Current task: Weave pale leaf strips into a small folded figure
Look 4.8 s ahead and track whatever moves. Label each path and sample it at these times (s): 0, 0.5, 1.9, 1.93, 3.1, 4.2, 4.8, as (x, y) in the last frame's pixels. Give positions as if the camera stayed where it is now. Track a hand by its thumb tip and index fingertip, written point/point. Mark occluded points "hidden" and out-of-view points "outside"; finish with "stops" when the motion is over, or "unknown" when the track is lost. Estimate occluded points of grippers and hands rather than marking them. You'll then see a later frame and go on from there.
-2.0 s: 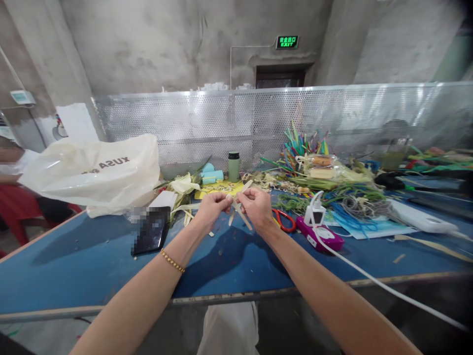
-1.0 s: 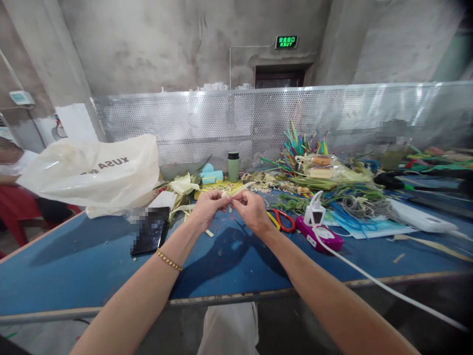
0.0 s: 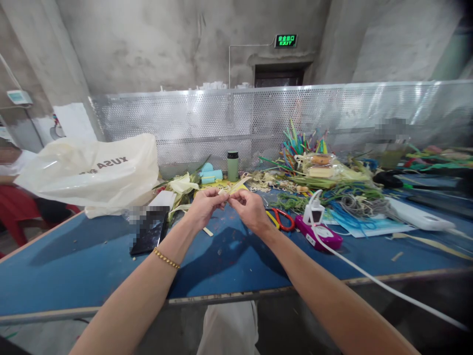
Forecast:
right hand: (229, 199)/(231, 203) (232, 193)/(231, 202) (229, 197)/(231, 204) (230, 196)/(231, 203) (228, 205)/(233, 210) (229, 209)/(235, 211) (230, 208)/(234, 211)

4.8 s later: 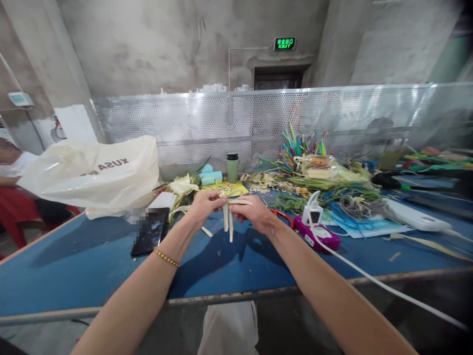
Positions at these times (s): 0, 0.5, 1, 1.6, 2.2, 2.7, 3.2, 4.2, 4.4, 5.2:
pale woven leaf-strip figure: (225, 199) (225, 198) (226, 197) (224, 196) (215, 193) (210, 193) (215, 194) (221, 199) stops
left hand: (231, 201)/(226, 203) (232, 200)/(229, 201) (231, 199)/(229, 199) (230, 199)/(227, 201) (219, 192)/(217, 193) (215, 192)/(211, 196) (221, 195)/(216, 199) (226, 198)/(221, 201) (226, 199)/(221, 201) (224, 202)/(220, 203)
right hand: (230, 209)/(233, 212) (228, 209)/(230, 210) (229, 207)/(231, 207) (229, 202)/(231, 204) (229, 214)/(229, 215) (226, 211)/(221, 209) (223, 205)/(219, 203) (231, 205)/(225, 204) stops

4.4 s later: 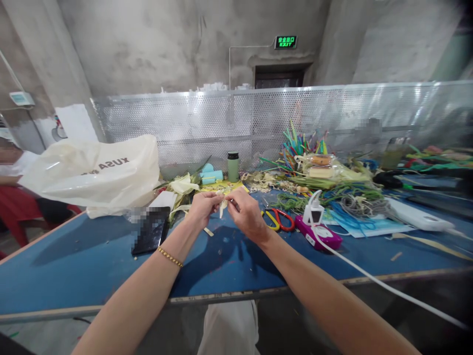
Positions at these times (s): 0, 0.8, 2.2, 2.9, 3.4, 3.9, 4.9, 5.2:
left hand: (227, 198)/(222, 200) (225, 201)/(220, 203) (236, 201)/(230, 206) (235, 203)/(230, 209) (238, 205)/(232, 210) (232, 204)/(225, 208) (230, 208)/(215, 209) (230, 207)/(215, 208)
right hand: (230, 202)/(225, 203) (227, 203)/(225, 206) (235, 193)/(234, 198) stops

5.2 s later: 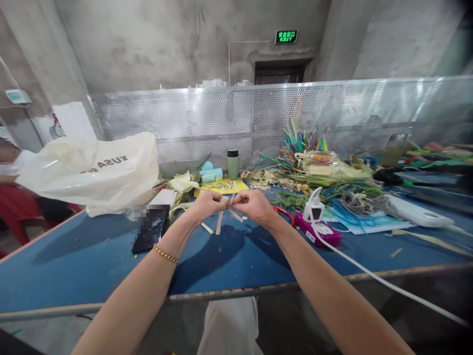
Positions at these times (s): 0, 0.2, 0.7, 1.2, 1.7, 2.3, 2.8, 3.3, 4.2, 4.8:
left hand: (230, 205)/(215, 206) (229, 205)/(216, 206) (228, 210)/(221, 212) (227, 209)/(226, 211) (227, 211)/(225, 214) (225, 211)/(223, 214) (226, 212)/(222, 214) stops
right hand: (234, 207)/(233, 207) (233, 207)/(233, 207) (235, 214)/(234, 212) (234, 211)/(236, 212) (237, 214)/(240, 215) (235, 212)/(234, 214) (235, 214)/(236, 215) (235, 216)/(235, 215) (235, 214)/(233, 214) (236, 217)/(236, 217)

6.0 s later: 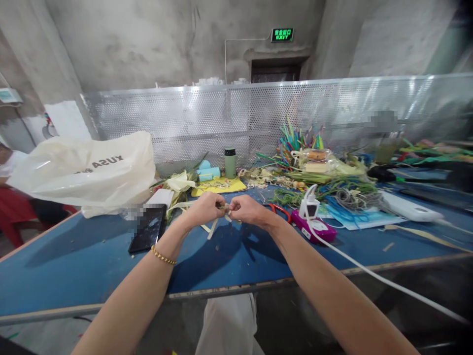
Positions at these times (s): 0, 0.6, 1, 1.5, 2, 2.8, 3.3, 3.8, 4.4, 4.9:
pale woven leaf-strip figure: (226, 209) (219, 202) (207, 198) (209, 203) (211, 205) (218, 201) (219, 203) stops
left hand: (222, 212)/(218, 214) (221, 205)/(214, 208) (212, 202)/(206, 203) (212, 211)/(207, 211) (213, 211)/(208, 211) (224, 209)/(217, 211) stops
right hand: (232, 217)/(232, 215) (236, 211)/(236, 213) (234, 197)/(232, 202) (229, 211)/(218, 206) (221, 210)/(214, 209) (224, 198)/(227, 204) (228, 203)/(231, 208) (228, 204)/(232, 209) (224, 203)/(228, 208) (224, 205)/(226, 205)

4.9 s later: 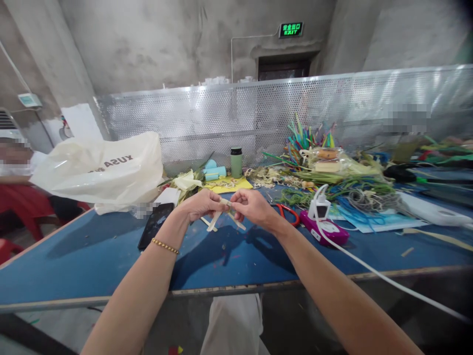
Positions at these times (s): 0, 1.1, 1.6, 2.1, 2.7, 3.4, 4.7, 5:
left hand: (230, 210)/(222, 212) (238, 224)/(229, 222) (238, 206)/(223, 207) (235, 210)/(231, 206) (234, 200)/(230, 205) (237, 208)/(225, 213) (239, 200)/(227, 207) (236, 200)/(226, 207)
right hand: (230, 205)/(232, 205) (229, 194)/(228, 197) (234, 196)/(242, 206) (234, 194)/(237, 201) (234, 196)/(239, 203) (238, 187)/(241, 183) (237, 196)/(240, 204) (235, 194)/(240, 202)

